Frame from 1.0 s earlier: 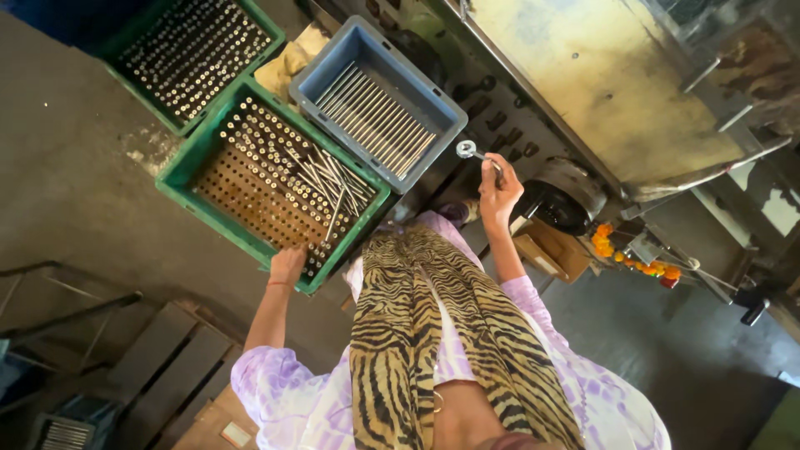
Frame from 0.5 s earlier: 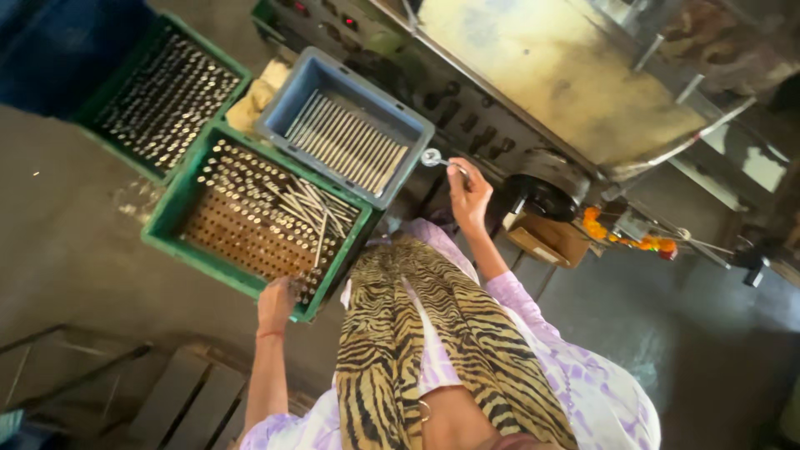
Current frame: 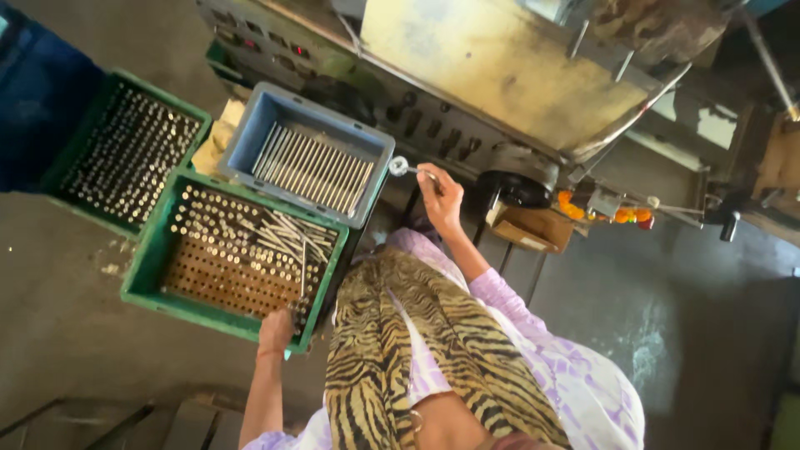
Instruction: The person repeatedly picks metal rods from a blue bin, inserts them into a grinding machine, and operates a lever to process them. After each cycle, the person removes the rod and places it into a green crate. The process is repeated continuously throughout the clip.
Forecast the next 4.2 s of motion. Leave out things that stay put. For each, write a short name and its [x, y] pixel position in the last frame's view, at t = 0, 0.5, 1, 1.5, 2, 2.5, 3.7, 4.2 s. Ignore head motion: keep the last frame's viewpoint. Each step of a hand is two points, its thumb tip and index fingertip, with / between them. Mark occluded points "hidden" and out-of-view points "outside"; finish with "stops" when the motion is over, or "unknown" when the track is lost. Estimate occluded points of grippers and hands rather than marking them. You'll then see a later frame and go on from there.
metal ring clamp with screw handle: [402, 166] [387, 165] [402, 154] [428, 149] [469, 108] [573, 44] hidden outside
steel rod: [288, 328] [284, 221] [390, 157] [424, 147] [473, 97] [589, 20] outside outside
long metal machine lever: [769, 60] [769, 60] [769, 60] [769, 60] [769, 60] [769, 60] [793, 2] outside
left hand: [296, 311]/[292, 315] [301, 221]/[312, 224] [407, 162]/[397, 143] [443, 153]/[434, 141] [493, 113]/[482, 106] [598, 51]/[588, 41] outside outside
right hand: [421, 175]/[422, 167] [411, 172]/[409, 165] [429, 165]/[426, 157] [466, 147]/[454, 165] [495, 129]/[499, 125] [595, 71]/[588, 73] outside outside

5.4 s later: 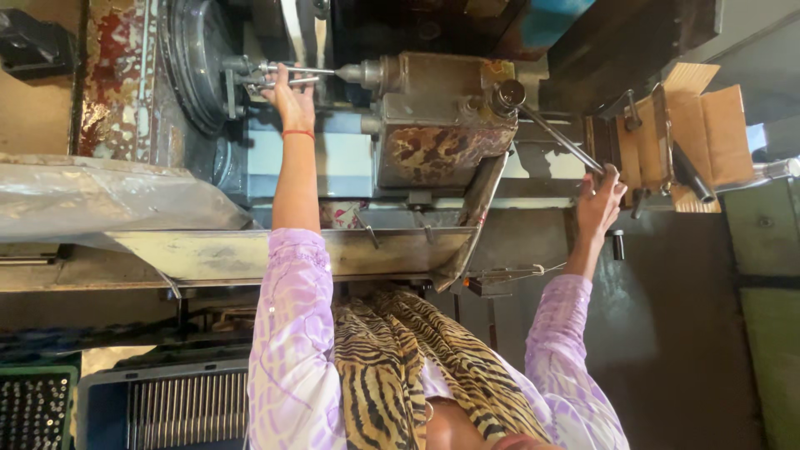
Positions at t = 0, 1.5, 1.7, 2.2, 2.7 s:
steel rod: [301, 70] [246, 200] [246, 200] hidden hidden
metal ring clamp with screw handle: [255, 86] outside outside outside outside
steel rod: [288, 82] outside outside outside outside
long metal machine lever: [562, 141] [507, 276] hidden hidden hidden
left hand: [276, 53]/[256, 62] [177, 432]/[187, 448] outside outside outside
right hand: [592, 168]/[613, 165] [236, 419]/[240, 419] outside outside outside

